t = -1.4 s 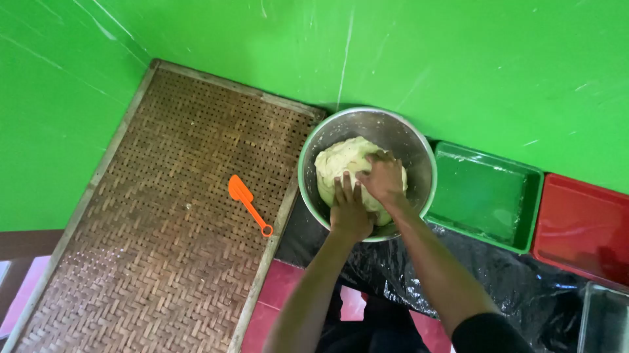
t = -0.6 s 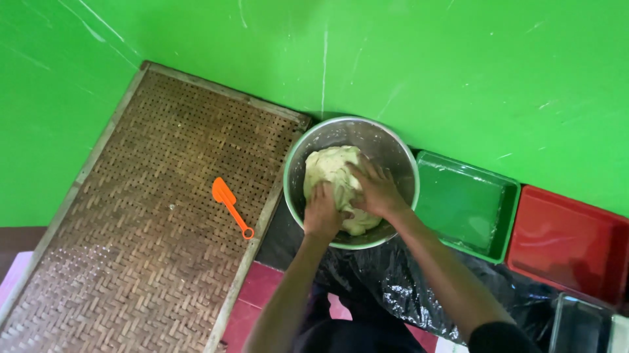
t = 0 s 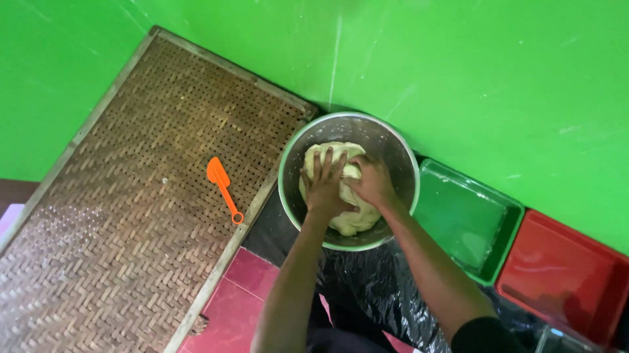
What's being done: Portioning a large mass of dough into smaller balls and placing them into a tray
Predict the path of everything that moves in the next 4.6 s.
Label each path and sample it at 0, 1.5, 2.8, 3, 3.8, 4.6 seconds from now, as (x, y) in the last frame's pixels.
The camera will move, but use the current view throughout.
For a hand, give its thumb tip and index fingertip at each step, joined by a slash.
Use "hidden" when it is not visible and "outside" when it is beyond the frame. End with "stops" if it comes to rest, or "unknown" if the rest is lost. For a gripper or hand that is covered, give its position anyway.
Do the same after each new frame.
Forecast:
small dough ball: hidden hidden (379, 204) (378, 204) (374, 194) (383, 221)
left hand: (353, 208)/(345, 154) (346, 193)/(334, 155) (357, 202)/(351, 157) (363, 204)/(350, 157) (368, 201)/(367, 188) (373, 191)/(370, 192)
right hand: (344, 179)/(350, 164) (345, 191)/(371, 172) (370, 205)/(379, 198) (368, 203)/(381, 193) (358, 203)/(371, 181) (370, 225)/(384, 210)

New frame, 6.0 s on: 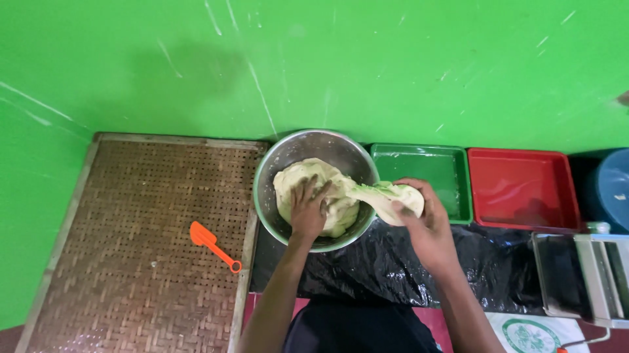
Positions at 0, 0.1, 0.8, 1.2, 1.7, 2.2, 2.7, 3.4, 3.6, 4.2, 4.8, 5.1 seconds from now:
small dough ball: (398, 203) (383, 203) (353, 202) (352, 220) (348, 229) (344, 226) (355, 212) (360, 229) (364, 221) (340, 214) (361, 219) (362, 228)
left hand: (323, 198)/(330, 179) (327, 196)/(324, 174) (338, 190)/(341, 186) (335, 191)/(339, 202) (333, 210)/(337, 201) (330, 197)/(329, 208) (348, 206)/(333, 188) (356, 208)/(367, 178) (354, 211)/(369, 182) (317, 188)/(327, 190) (324, 200)/(344, 183) (344, 212)/(370, 179)
right hand: (396, 202)/(397, 184) (407, 196)/(388, 183) (351, 225)/(352, 206) (360, 245)/(358, 202) (364, 239)/(368, 222) (360, 217)/(357, 218) (362, 214)/(352, 184) (367, 190)/(363, 200) (401, 176)/(372, 168) (371, 228)/(347, 186) (358, 203)/(354, 207) (368, 190)/(364, 207)

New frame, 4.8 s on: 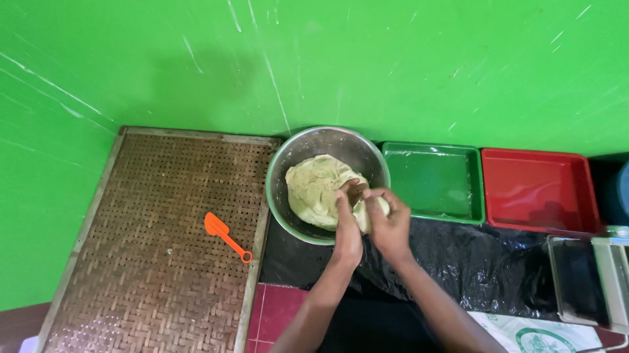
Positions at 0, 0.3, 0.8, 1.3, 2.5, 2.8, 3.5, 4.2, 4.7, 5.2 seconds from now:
small dough ball: (370, 212) (370, 220) (360, 221) (362, 207) (359, 202) (365, 202) (373, 209) (345, 206) (339, 206) (335, 208)
left hand: (334, 191)/(354, 176) (353, 201)/(380, 172) (341, 188)/(354, 214) (350, 182)/(348, 172) (350, 199)/(340, 183) (346, 196)/(350, 190) (374, 207)/(364, 206) (334, 188)/(338, 186) (332, 188)/(343, 181) (317, 188)/(335, 179)
right hand: (367, 195)/(363, 200) (377, 184)/(373, 200) (413, 185)/(376, 165) (380, 199)/(353, 175) (420, 172)/(384, 142) (396, 169)/(355, 165) (385, 178)/(372, 194) (430, 172)/(399, 141) (331, 238)/(339, 198) (360, 232)/(362, 201)

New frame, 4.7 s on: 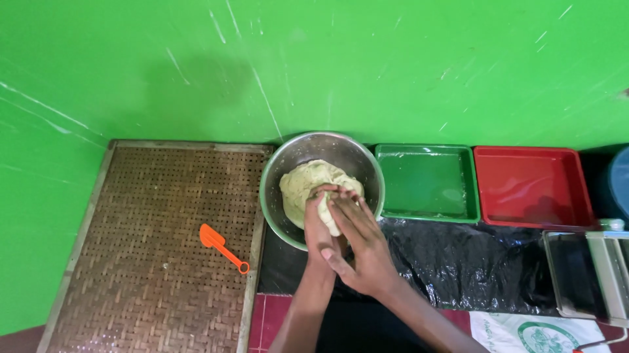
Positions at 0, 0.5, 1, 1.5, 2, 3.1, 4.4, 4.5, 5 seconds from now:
small dough ball: (330, 214) (327, 215) (329, 214) (334, 218) (377, 205) (397, 171) (387, 165) stops
left hand: (323, 195)/(333, 188) (307, 196)/(326, 185) (313, 200)/(327, 190) (326, 202)/(345, 181) (356, 204)/(349, 185) (337, 222)/(337, 212) (338, 226)/(333, 220) stops
right hand: (324, 247)/(329, 206) (352, 239)/(352, 208) (332, 261)/(329, 222) (343, 237)/(333, 200) (401, 194)/(387, 189) (399, 164)/(409, 169) (376, 176)/(397, 168) (377, 181)/(399, 164) (384, 176)/(401, 165)

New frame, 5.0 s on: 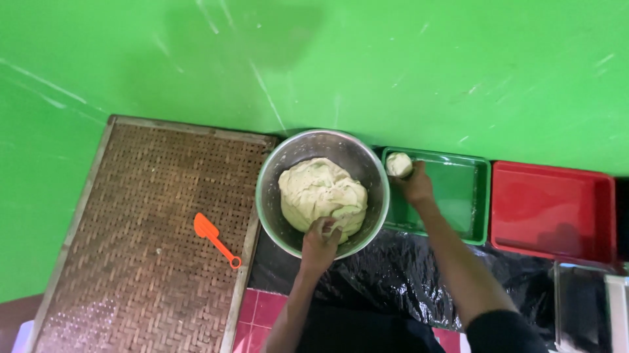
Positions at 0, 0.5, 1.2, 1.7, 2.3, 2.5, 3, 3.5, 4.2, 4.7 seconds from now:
large mass of pale dough: (322, 198) (313, 203) (311, 202) (311, 202) (308, 203) (311, 203) (314, 201) (311, 201) stops
left hand: (340, 229)/(335, 222) (334, 218)/(309, 176) (336, 232)/(318, 172) (333, 218)/(314, 170) (339, 218)/(315, 171) (335, 214)/(316, 172) (328, 214)/(316, 170) (333, 216)/(317, 172) (327, 214)/(318, 173) (338, 215)/(349, 192)
right hand: (394, 176)/(414, 166) (349, 209)/(348, 171) (337, 211)/(342, 186) (338, 210)/(347, 202) (329, 217)/(348, 199) (330, 213)/(336, 188) (339, 217)/(344, 206) (342, 226)/(344, 215) (332, 227)/(340, 208) (337, 219)/(345, 209)

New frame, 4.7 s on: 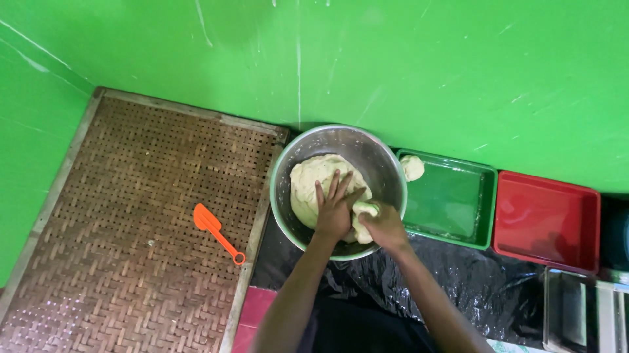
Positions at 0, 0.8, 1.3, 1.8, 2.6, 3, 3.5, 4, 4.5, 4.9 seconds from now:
small dough ball: (365, 221) (394, 210) (391, 193) (367, 205) (361, 214) (378, 217) (382, 226) (358, 213) (361, 214) (382, 214)
left hand: (350, 212)/(363, 190) (364, 205)/(365, 196) (359, 194)/(360, 171) (348, 192)/(361, 186) (336, 183)/(362, 181) (364, 190)/(372, 173) (401, 244)/(393, 201) (346, 193)/(352, 197) (327, 185)/(346, 181) (374, 210)/(353, 196)
right hand: (357, 217)/(361, 207) (390, 209)/(395, 195) (412, 183)/(393, 172) (360, 200)/(364, 188) (374, 226)/(352, 187) (380, 205)/(369, 201) (390, 183)/(376, 210) (386, 206)/(364, 183) (385, 231)/(372, 190) (414, 192)/(390, 187)

